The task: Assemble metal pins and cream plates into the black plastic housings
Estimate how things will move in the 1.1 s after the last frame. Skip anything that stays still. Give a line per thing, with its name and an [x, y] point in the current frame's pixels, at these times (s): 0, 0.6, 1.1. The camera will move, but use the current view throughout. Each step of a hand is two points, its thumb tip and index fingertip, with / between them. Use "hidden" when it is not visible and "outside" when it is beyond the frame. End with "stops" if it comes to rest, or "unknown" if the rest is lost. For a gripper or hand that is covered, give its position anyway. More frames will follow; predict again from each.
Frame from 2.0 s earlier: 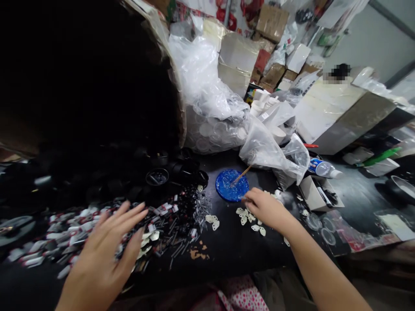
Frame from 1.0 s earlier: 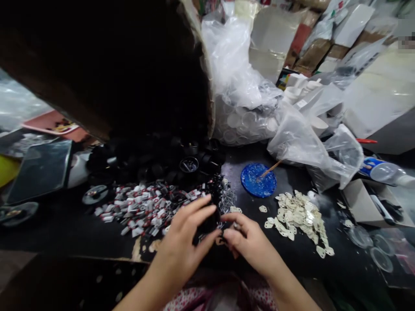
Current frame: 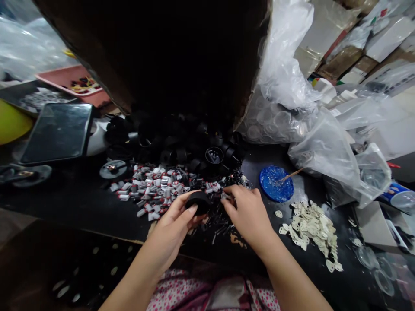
black round plastic housing: [197, 204] [193, 227] [194, 209]
small dark metal-tipped hand tool: [228, 198] [223, 225] [227, 209]
left hand: [198, 201]/[198, 192] [192, 226]/[193, 217] [196, 206]/[195, 201]
right hand: [224, 197]/[222, 193] [221, 223]/[210, 215] [222, 206]/[218, 206]

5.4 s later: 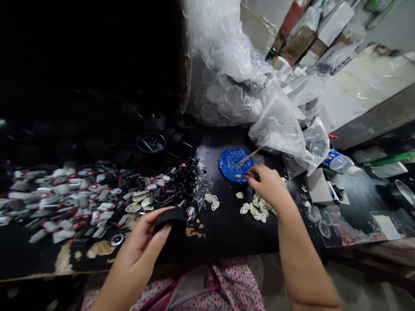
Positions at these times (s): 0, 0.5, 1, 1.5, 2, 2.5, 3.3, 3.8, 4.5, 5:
black round plastic housing: hidden hidden hidden [174, 224] [172, 225] [169, 234] [167, 235] [157, 223] [158, 233] [164, 239]
small dark metal-tipped hand tool: [254, 176] [245, 174] [254, 180] [219, 212] [213, 217] [208, 226] [205, 214] [206, 220] [202, 237] [192, 242]
small grey plug with red ring: [246, 176] [238, 176] [237, 178] [193, 208] [186, 216] [180, 229] hidden hidden hidden hidden
right hand: [249, 176]/[247, 176] [238, 174]/[238, 174] [241, 174]/[242, 180] [199, 207]/[201, 210] [191, 216]/[193, 218] [179, 237]/[181, 224] [199, 213]/[194, 213] [200, 218]/[200, 218] [186, 231]/[181, 230] [176, 234]/[172, 229]

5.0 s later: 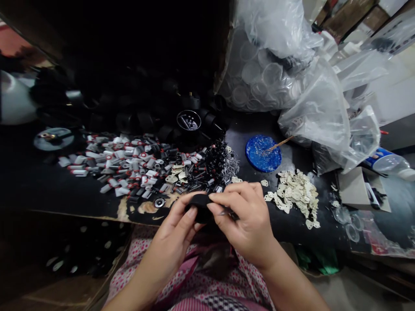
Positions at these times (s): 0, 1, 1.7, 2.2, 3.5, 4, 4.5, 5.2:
black round plastic housing: [201, 207] [202, 208] [206, 209] [204, 208] [203, 213] [202, 210] [198, 215] [199, 217]
small dark metal-tipped hand tool: [230, 213] [246, 210] [245, 211] [242, 215] [234, 216] [235, 214] [232, 218] [231, 218]
left hand: [197, 203]/[201, 195] [198, 201]/[205, 194] [203, 203]/[209, 196] [202, 201]/[206, 195] [201, 207]/[203, 200] [205, 208]/[204, 197] [197, 208]/[203, 203] [200, 209]/[201, 200]
right hand: [215, 204]/[212, 199] [226, 203]/[225, 203] [225, 203]/[223, 203] [225, 208]/[223, 206] [215, 212]/[215, 211] [219, 209]/[218, 209] [212, 215]/[211, 217] [212, 216]/[210, 221]

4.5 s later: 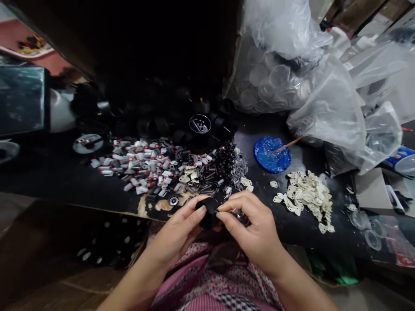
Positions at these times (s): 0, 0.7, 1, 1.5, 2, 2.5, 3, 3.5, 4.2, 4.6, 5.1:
black round plastic housing: [207, 213] [209, 214] [189, 203] [190, 206] [190, 222] [191, 202] [195, 199] [205, 202] [218, 202] [222, 211] [216, 198]
small dark metal-tipped hand tool: [241, 216] [240, 216] [222, 214] [224, 217] [223, 227] [252, 199] [231, 193] [233, 207] [236, 212] [238, 214] [262, 187]
thin metal pin: hidden hidden hidden hidden hidden hidden hidden [220, 201] [219, 201] [221, 208] [216, 194]
left hand: [207, 206]/[212, 201] [209, 207]/[210, 199] [188, 199]/[192, 198] [192, 198]/[195, 194] [190, 213]/[191, 205] [192, 205]/[195, 197] [197, 196]/[198, 189] [208, 198]/[209, 189] [219, 212]/[217, 200] [219, 215]/[219, 203] [212, 201]/[213, 193]
right hand: [221, 212]/[220, 214] [221, 213]/[219, 218] [226, 222]/[213, 211] [217, 224]/[207, 210] [223, 222]/[215, 231] [247, 195]/[242, 192] [229, 196]/[232, 198] [224, 202]/[224, 205] [228, 203]/[223, 210] [231, 204]/[228, 209] [246, 187]/[246, 189]

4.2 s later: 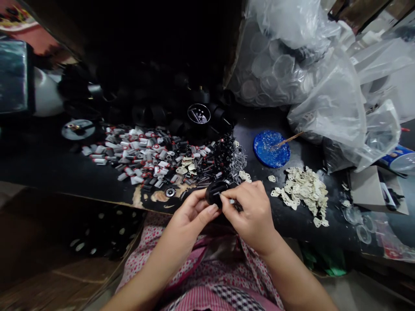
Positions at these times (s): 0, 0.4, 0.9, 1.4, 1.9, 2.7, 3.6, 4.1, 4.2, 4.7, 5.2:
black round plastic housing: [217, 194] [221, 203] [215, 190] [204, 182] [213, 188] [174, 224] hidden hidden hidden hidden hidden
black round plastic housing: hidden hidden hidden hidden hidden hidden [171, 206] [162, 189] [159, 187] [159, 185] [161, 178]
small dark metal-tipped hand tool: [235, 204] [237, 206] [261, 181] [235, 200] [233, 209] [208, 241] [202, 178] [201, 158] [199, 157] [203, 176] [203, 168]
thin metal pin: [219, 193] [221, 200] [215, 186] [204, 178] [212, 183] hidden hidden hidden hidden hidden hidden
small cream plate: hidden [248, 183] [246, 180] [217, 193] [218, 194] [169, 231] hidden hidden hidden hidden hidden
left hand: [218, 204]/[216, 192] [218, 207]/[218, 196] [211, 193]/[212, 186] [199, 184]/[201, 186] [209, 194]/[209, 184] [165, 222]/[167, 214] [167, 221]/[163, 192] [157, 187]/[162, 178] [157, 184]/[160, 175] [158, 183]/[162, 176] [162, 175]/[163, 169]
right hand: [228, 195]/[222, 202] [231, 197]/[227, 202] [245, 181]/[245, 183] [223, 195]/[219, 197] [223, 198]/[217, 200] [186, 234]/[180, 239] [174, 197]/[170, 197] [199, 157]/[197, 154] [199, 155]/[198, 154] [192, 176]/[189, 171] [198, 166]/[202, 168]

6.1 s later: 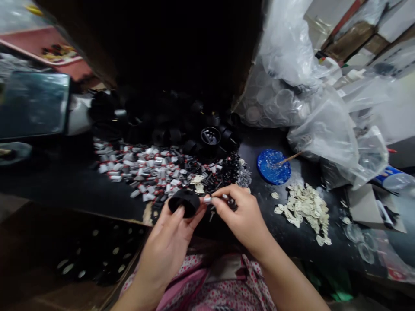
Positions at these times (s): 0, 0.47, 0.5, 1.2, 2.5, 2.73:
black round plastic housing: [184, 204] [208, 205] [207, 202] [206, 200] [218, 214] [215, 230]
small dark metal-tipped hand tool: [229, 200] [295, 183] [296, 181] [280, 172] [259, 213] [253, 225]
small grey plug with red ring: [207, 200] [286, 178] [287, 176] [278, 174] [236, 207] [232, 229]
left hand: [185, 202]/[187, 195] [210, 203]/[208, 194] [210, 200]/[207, 192] [209, 196]/[203, 191] [212, 213]/[217, 203] [211, 227]/[216, 219]
right hand: [214, 198]/[211, 198] [276, 180]/[277, 183] [282, 177]/[283, 181] [278, 172]/[277, 172] [236, 213]/[231, 207] [232, 232]/[228, 228]

